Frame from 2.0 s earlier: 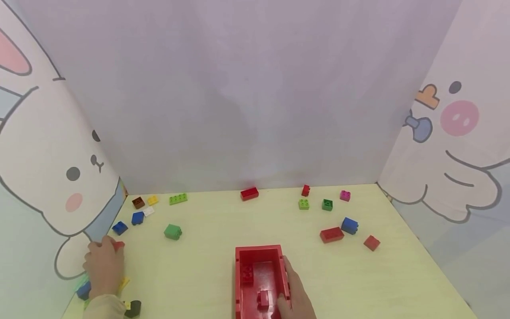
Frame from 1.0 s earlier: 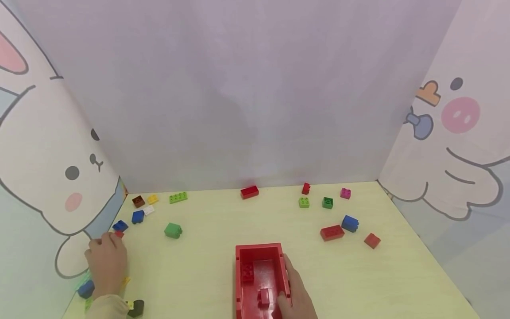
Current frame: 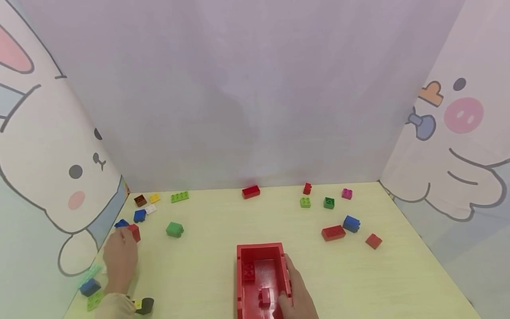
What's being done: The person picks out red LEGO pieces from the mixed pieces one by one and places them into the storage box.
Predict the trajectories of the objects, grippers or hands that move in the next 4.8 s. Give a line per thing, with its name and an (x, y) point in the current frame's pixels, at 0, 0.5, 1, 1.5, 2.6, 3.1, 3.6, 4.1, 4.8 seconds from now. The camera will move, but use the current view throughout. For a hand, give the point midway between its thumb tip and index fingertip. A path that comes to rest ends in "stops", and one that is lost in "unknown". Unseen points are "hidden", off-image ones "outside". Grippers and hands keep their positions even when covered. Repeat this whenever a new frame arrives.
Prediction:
flat red LEGO plate: (134, 233) (141, 230) (153, 229) (158, 228) (172, 227) (183, 228) (199, 231) (217, 239) (231, 247)
left hand: (135, 231) (141, 225) (154, 224) (159, 222) (175, 220) (187, 222) (209, 227) (228, 238) (243, 249)

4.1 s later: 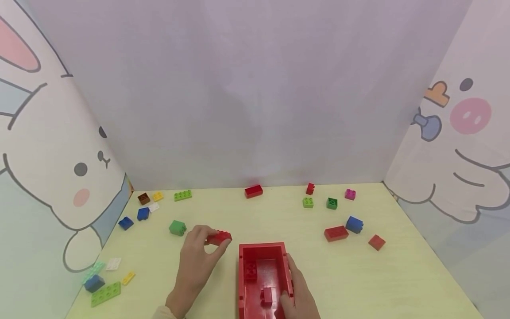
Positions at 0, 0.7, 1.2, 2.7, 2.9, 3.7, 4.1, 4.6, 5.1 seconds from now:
flat red LEGO plate: (219, 237) (233, 246) (246, 254) (267, 278) (270, 282) hidden hidden hidden hidden
left hand: (231, 237) (245, 248) (255, 258) (277, 287) (281, 289) (287, 302) stops

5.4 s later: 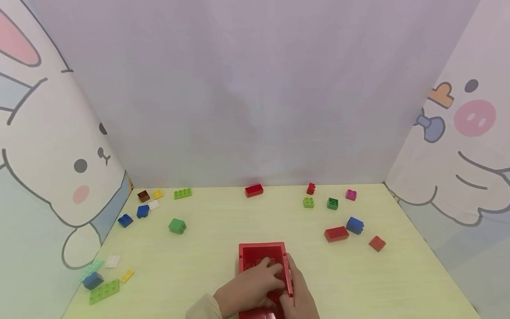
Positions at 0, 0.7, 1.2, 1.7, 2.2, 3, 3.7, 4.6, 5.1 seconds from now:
left hand: (287, 301) (281, 296) (279, 296) (281, 296) (279, 288) (277, 261) (266, 240) (263, 225) (266, 218)

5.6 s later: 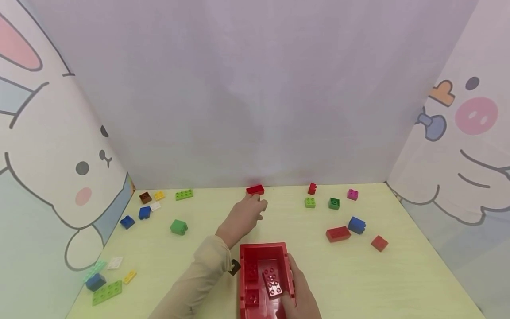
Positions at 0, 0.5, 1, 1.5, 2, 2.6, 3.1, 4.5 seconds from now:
left hand: (268, 214) (266, 211) (268, 209) (267, 206) (265, 203) (264, 194) (267, 194) (261, 196)

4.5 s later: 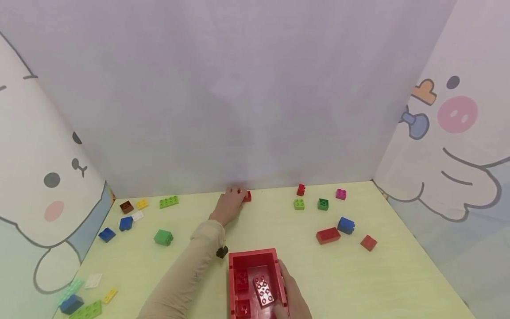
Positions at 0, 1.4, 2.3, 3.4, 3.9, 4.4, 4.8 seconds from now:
long red LEGO brick: (245, 196) (239, 200) (239, 202) (236, 215) (236, 221) (236, 228) (240, 235)
left hand: (250, 200) (241, 201) (244, 203) (240, 210) (240, 214) (240, 221) (244, 229)

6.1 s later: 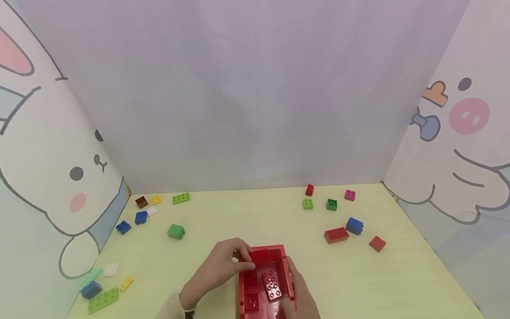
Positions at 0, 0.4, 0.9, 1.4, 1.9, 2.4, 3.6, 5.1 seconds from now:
long red LEGO brick: (257, 257) (262, 265) (266, 269) (268, 269) (270, 267) (271, 266) (264, 265) (264, 265)
left hand: (258, 262) (264, 273) (266, 275) (269, 270) (270, 274) (272, 271) (247, 242) (254, 245)
right hand: (283, 277) (284, 277) (285, 276) (286, 276) (286, 276) (287, 276) (286, 276) (286, 264)

